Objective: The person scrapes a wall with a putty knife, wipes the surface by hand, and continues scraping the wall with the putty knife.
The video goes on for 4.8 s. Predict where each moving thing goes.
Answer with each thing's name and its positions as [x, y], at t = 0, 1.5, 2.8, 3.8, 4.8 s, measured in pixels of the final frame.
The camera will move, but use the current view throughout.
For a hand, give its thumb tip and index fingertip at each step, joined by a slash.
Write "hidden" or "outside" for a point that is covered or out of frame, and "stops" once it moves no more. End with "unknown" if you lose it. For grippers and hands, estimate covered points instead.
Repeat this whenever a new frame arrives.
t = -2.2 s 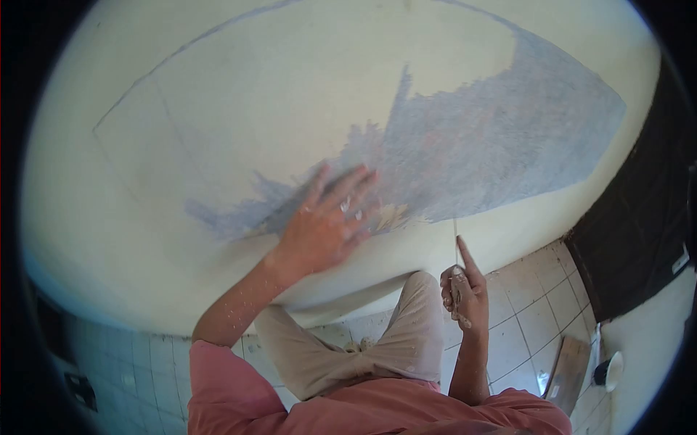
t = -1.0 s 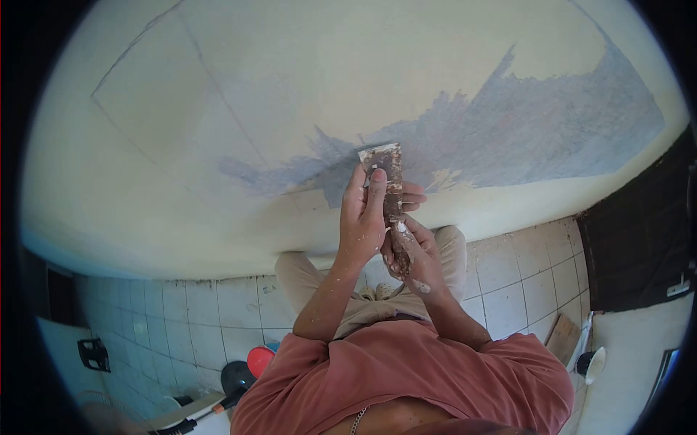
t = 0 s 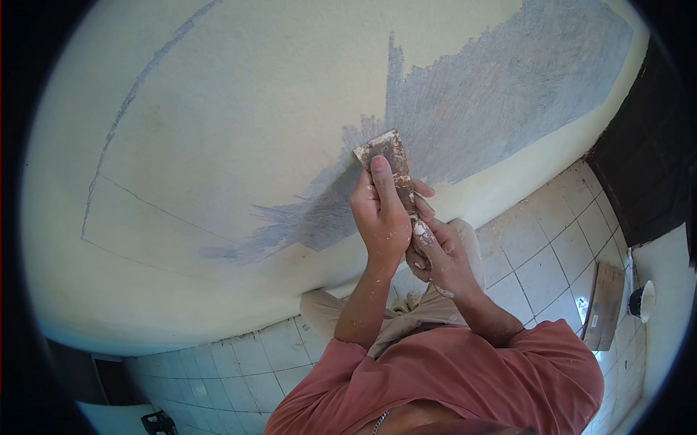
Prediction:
paint-stained metal putty knife: [405, 196] [406, 175] [432, 173] [430, 165] [431, 164]
left hand: [378, 157]/[405, 164] [378, 130]/[411, 150] [407, 128]/[449, 151] [411, 117]/[447, 150] [399, 109]/[446, 142]
right hand: [416, 225]/[400, 201] [415, 217]/[393, 215] [446, 212]/[433, 227] [441, 194]/[432, 212] [441, 202]/[432, 217]

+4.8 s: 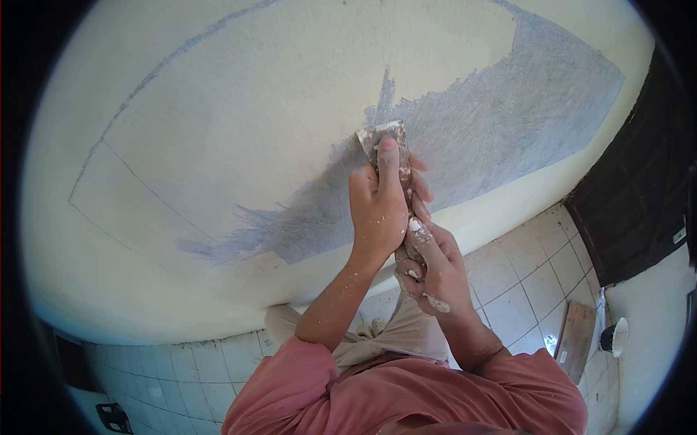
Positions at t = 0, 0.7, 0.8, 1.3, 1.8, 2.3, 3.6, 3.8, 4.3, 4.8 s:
paint-stained metal putty knife: [406, 188] [401, 170] [400, 191] [401, 172] [386, 208] [388, 180] [387, 178] [397, 175] [356, 235] [358, 232]
left hand: [384, 135]/[423, 170] [378, 123]/[418, 162] [381, 132]/[417, 174] [382, 120]/[419, 160] [365, 152]/[403, 189] [369, 137]/[405, 180] [370, 126]/[403, 161] [377, 124]/[412, 166] [329, 205]/[358, 217] [332, 200]/[361, 218]
right hand: [412, 224]/[402, 237] [402, 217]/[395, 232] [401, 222]/[392, 238] [407, 216]/[398, 232] [394, 238]/[382, 252] [392, 227]/[378, 239] [395, 217]/[384, 235] [401, 215]/[385, 233] [363, 266]/[348, 264] [364, 267]/[352, 274]

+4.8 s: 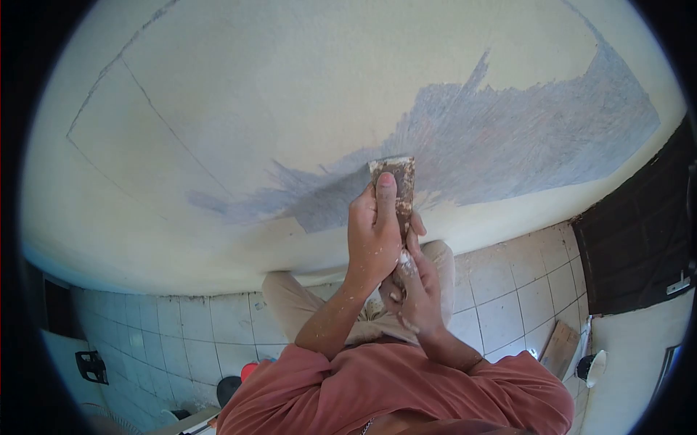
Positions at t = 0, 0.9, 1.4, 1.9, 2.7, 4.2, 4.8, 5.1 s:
paint-stained metal putty knife: [404, 215] [410, 196] [403, 208] [402, 180] [412, 251] [410, 246] [417, 239] [412, 243]
left hand: [387, 175]/[410, 200] [395, 157]/[416, 185] [387, 168]/[408, 197] [383, 138]/[405, 172] [419, 225]/[417, 245] [416, 220]/[413, 241] stops
right hand: [402, 253]/[387, 259] [409, 239]/[395, 247] [401, 248]/[387, 252] [399, 226]/[384, 230] [405, 270]/[395, 258] [403, 264]/[389, 265] [405, 264]/[393, 271] [406, 263]/[394, 269]

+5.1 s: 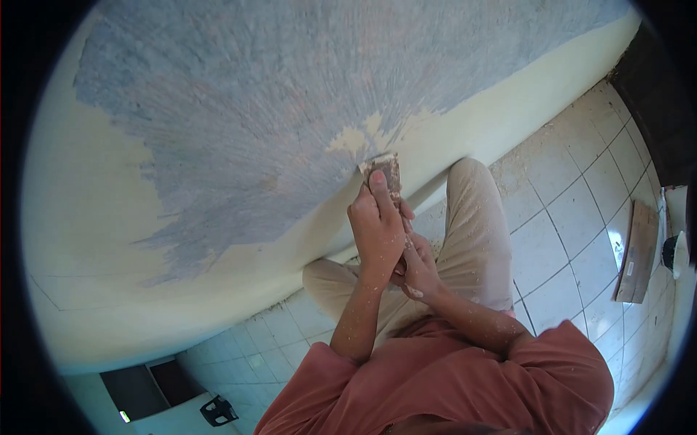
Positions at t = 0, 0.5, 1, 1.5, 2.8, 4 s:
paint-stained metal putty knife: [395, 199] [393, 197] [397, 187] [397, 179] [395, 189] [386, 197]
left hand: [379, 163]/[401, 193] [373, 162]/[396, 192] [377, 161]/[398, 195] [376, 154]/[396, 191] [369, 146]/[396, 183] [355, 159]/[383, 192]
right hand: [402, 227]/[389, 241] [396, 229]/[382, 233] [399, 228]/[386, 242] [399, 222]/[384, 235] [398, 222]/[381, 223] [391, 229]/[375, 238]

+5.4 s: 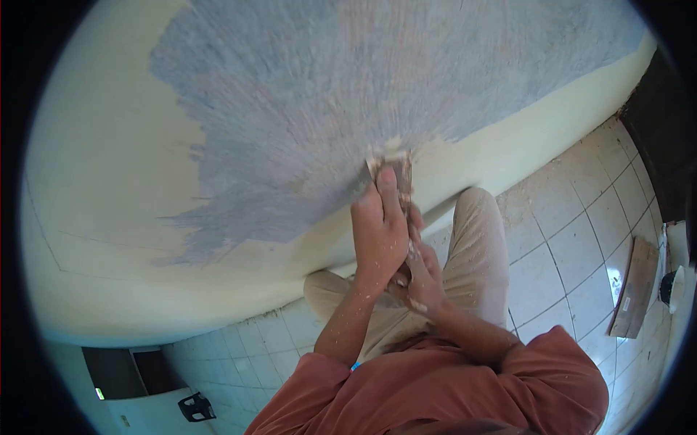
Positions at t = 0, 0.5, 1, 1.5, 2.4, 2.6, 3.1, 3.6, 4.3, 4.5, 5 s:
paint-stained metal putty knife: [405, 207] [411, 205] [410, 206] [415, 207] [424, 193] [420, 190] [422, 184] [451, 234] [474, 246] [480, 221] [446, 220]
left hand: [382, 163]/[404, 200] [394, 162]/[412, 192] [393, 167]/[413, 201] [399, 171]/[418, 203] [404, 170]/[425, 199] [400, 168]/[424, 197] [401, 159]/[427, 187] [408, 246]/[398, 232] [401, 250]/[407, 231] [424, 250]/[433, 233] [408, 203]/[452, 201]
right hand: [401, 233]/[387, 243] [410, 234]/[398, 248] [411, 235]/[397, 245] [415, 235]/[402, 245] [423, 224]/[411, 237] [425, 228]/[413, 241] [426, 216]/[414, 231] [458, 250]/[445, 253] [482, 264]/[475, 245] [480, 251]/[477, 219] [449, 261]/[450, 226]

